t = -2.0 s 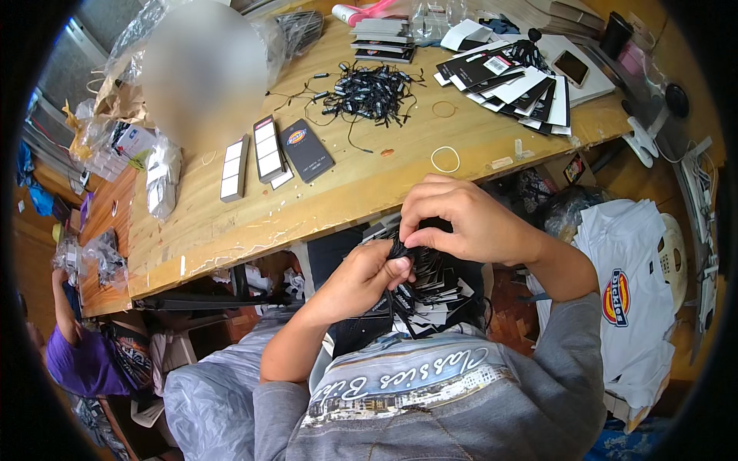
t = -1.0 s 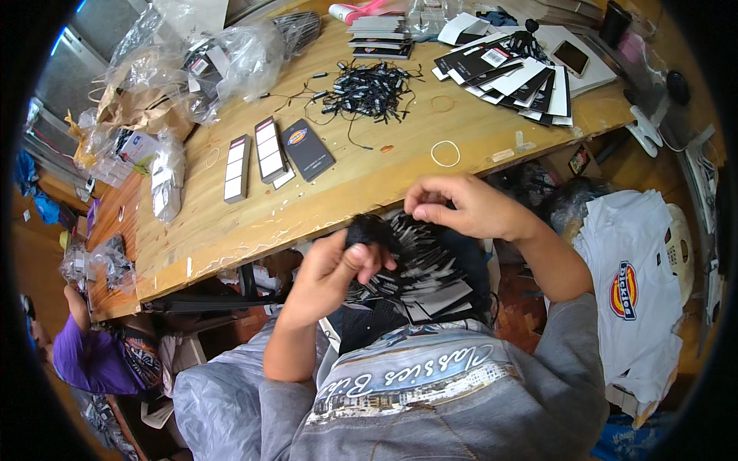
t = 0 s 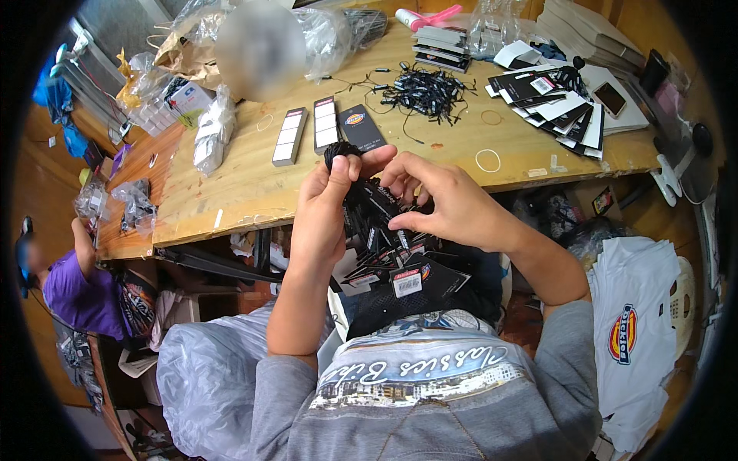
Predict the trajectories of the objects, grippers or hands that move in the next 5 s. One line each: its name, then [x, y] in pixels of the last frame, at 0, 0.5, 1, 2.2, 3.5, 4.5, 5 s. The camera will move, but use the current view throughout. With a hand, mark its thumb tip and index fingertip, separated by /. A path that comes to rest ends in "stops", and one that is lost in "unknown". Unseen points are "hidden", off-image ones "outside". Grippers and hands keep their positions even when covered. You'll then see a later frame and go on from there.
bundle of black hang tags with black strings: [381, 240] [389, 228] [397, 232] [408, 235] [407, 238] [416, 243] [420, 251]
left hand: [342, 150]/[360, 177] [356, 149]/[372, 174] [353, 155]/[373, 181] [377, 167]/[395, 190] [369, 172]/[388, 190] [387, 178]/[415, 191] [398, 180]/[417, 201]
right hand: [394, 219]/[394, 183] [401, 275]/[427, 255] [424, 260]/[439, 250] [434, 231]/[437, 237] [453, 256]/[446, 270] [460, 176]/[452, 203] [445, 192]/[427, 210]

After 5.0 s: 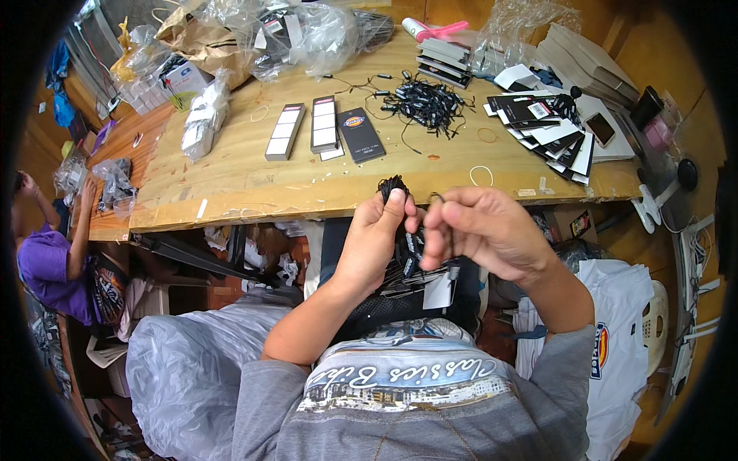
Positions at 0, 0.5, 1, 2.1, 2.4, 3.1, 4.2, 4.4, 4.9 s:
bundle of black hang tags with black strings: [415, 259] [418, 258] [419, 252] [436, 270] [441, 254] [423, 255] [425, 256] [428, 255] [437, 250]
left hand: [399, 187]/[416, 210] [401, 186]/[417, 192] [397, 192]/[423, 208] [442, 225]/[435, 250] [446, 230]/[439, 234] [428, 198]/[422, 224] [438, 229]/[435, 219] [458, 217]/[461, 220] [429, 193]/[422, 220]
right hand: [453, 205]/[432, 221] [395, 192]/[385, 183] [394, 168]/[384, 180] [459, 223]/[448, 216] [469, 204]/[475, 199] [437, 189]/[434, 180] [448, 197]/[457, 193] [457, 188]/[465, 185] [555, 86]/[549, 76]

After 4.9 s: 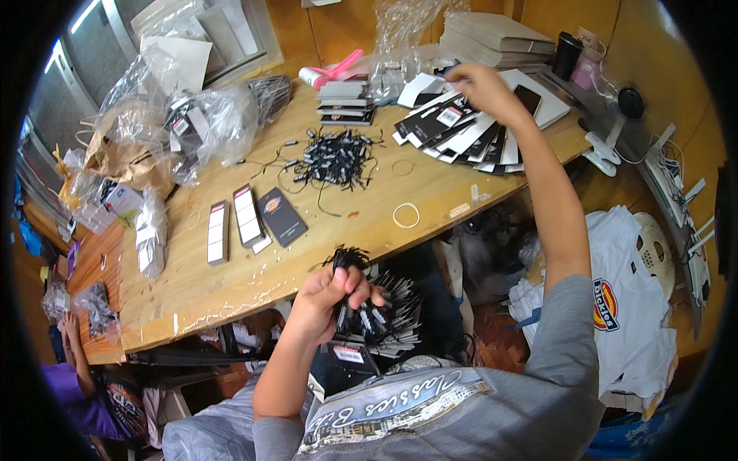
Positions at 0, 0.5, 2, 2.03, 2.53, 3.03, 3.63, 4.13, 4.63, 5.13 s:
bundle of black hang tags with black strings: [369, 318] [366, 307] [351, 325] [351, 326] [344, 331] [336, 340] stops
bundle of black and white hang tags with black strings: [461, 127] [461, 126] [542, 170] [542, 188] [400, 308] [384, 311] [382, 310] [389, 314] stops
left hand: [342, 271]/[347, 294] [323, 283]/[334, 308] [328, 282]/[339, 294] [327, 282]/[339, 293] [330, 264]/[338, 287] [359, 278]/[335, 288] [362, 280]/[337, 291] [372, 283]/[342, 298] [372, 287]/[346, 294] [372, 290]/[363, 286]
right hand: [459, 86]/[450, 79] [476, 79]/[489, 80] [592, 58]/[583, 58] [597, 75]/[588, 74] [411, 276]/[403, 263] [338, 272]/[334, 261] [368, 264]/[362, 257] [371, 280]/[371, 269] [380, 267]/[378, 261] [380, 250]/[381, 247]

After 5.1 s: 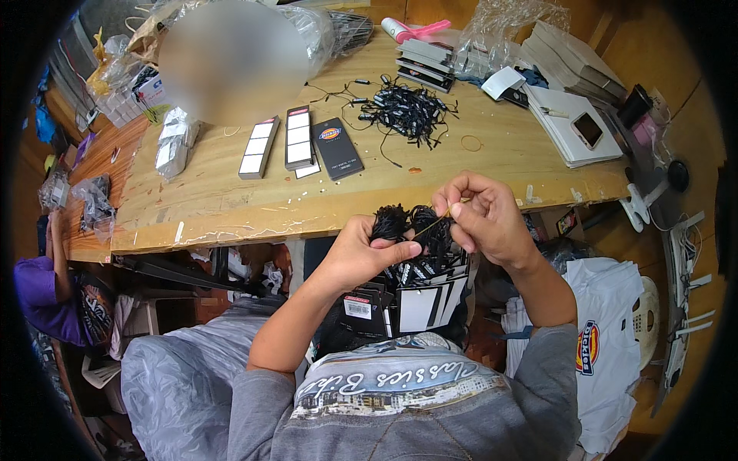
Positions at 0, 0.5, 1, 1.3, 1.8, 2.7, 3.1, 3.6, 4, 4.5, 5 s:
thin yellow rubber band: [431, 225] [429, 237] hidden hidden hidden hidden [415, 258] [414, 249] [413, 242] [427, 240] hidden
left hand: [421, 250]/[411, 244] [417, 253]/[408, 248] [420, 251]/[407, 251] [421, 251]/[392, 256] [422, 251]/[408, 249] [419, 271]/[391, 264] [416, 269]/[406, 257] [413, 266]/[404, 255] [408, 256]/[386, 252] [413, 256]/[376, 258] [407, 268]/[411, 262]
right hand: [451, 211]/[453, 209] [447, 235]/[451, 229] [443, 234]/[436, 229] [429, 241]/[432, 234] [434, 237]/[428, 230] [431, 263]/[429, 258] [433, 252]/[433, 255] [431, 248]/[424, 242] [427, 247]/[424, 238] [437, 252]/[448, 238] [438, 238]/[437, 227]

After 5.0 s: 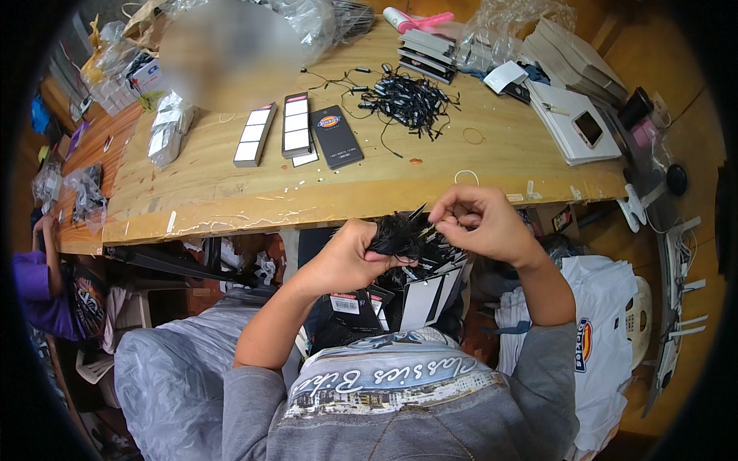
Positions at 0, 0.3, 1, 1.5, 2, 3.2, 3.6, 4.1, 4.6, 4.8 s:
bundle of black hang tags with black strings: [357, 295] [358, 290] [362, 290] [349, 273] [350, 271] [345, 274] [354, 291] [341, 281] [351, 284] [349, 285]
bundle of black and white hang tags with black strings: [429, 274] [425, 274] [420, 272] [417, 265] [418, 263] [417, 261] [418, 274] [423, 266] [447, 272] [446, 271]
thin yellow rubber band: hidden hidden hidden [410, 217] [406, 218] hidden hidden hidden [467, 253] [463, 261]
left hand: [407, 261]/[411, 255] [400, 250]/[393, 252] [393, 233]/[375, 239] [362, 213]/[343, 226] [365, 209]/[348, 222] [368, 217]/[365, 198] [389, 237]/[385, 219] [362, 224]/[358, 210] [380, 228]/[379, 217] [379, 230]/[373, 218]
right hand: [440, 231]/[439, 220] [419, 245]/[419, 227] [394, 226]/[403, 226] [426, 223]/[428, 214] [417, 216]/[421, 210] [407, 216]/[397, 221] [393, 241]/[393, 239] [440, 235]/[436, 246] [479, 222]/[470, 235] [474, 225]/[465, 237]

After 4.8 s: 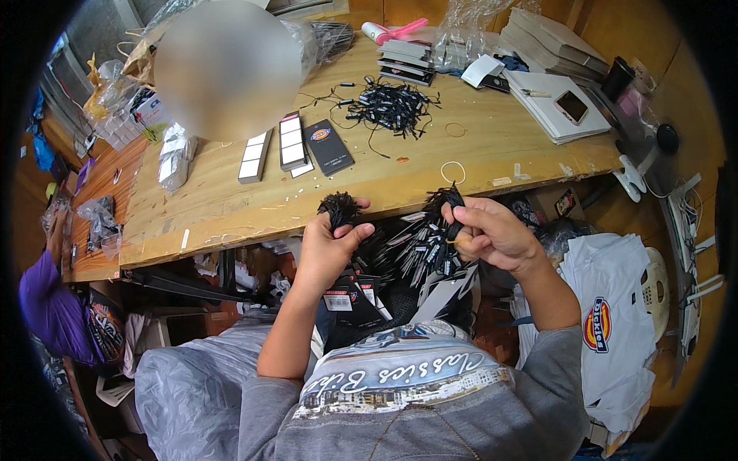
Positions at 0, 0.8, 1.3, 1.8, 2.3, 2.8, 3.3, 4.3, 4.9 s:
bundle of black and white hang tags with black strings: [438, 254] [420, 258] [430, 266] [432, 267] [419, 266] [418, 269] stops
thin yellow rubber band: [453, 242] [419, 237] [418, 240] [416, 243] [413, 231] [416, 220] [439, 210] [421, 235] [427, 225]
left hand: [373, 225]/[368, 215] [388, 223]/[367, 237] [408, 245]/[374, 245] [398, 219]/[399, 220] [411, 245]/[393, 241] [408, 232]/[409, 236] [408, 236]/[405, 240] [410, 248]/[411, 250] [407, 250]/[409, 253]
right hand: [459, 207]/[452, 220] [418, 206]/[412, 216] [432, 220]/[429, 233] [419, 214]/[412, 226] [396, 204]/[392, 216] [436, 206]/[442, 186] [477, 219]/[487, 209] [431, 246]/[421, 230] [452, 233]/[449, 206]

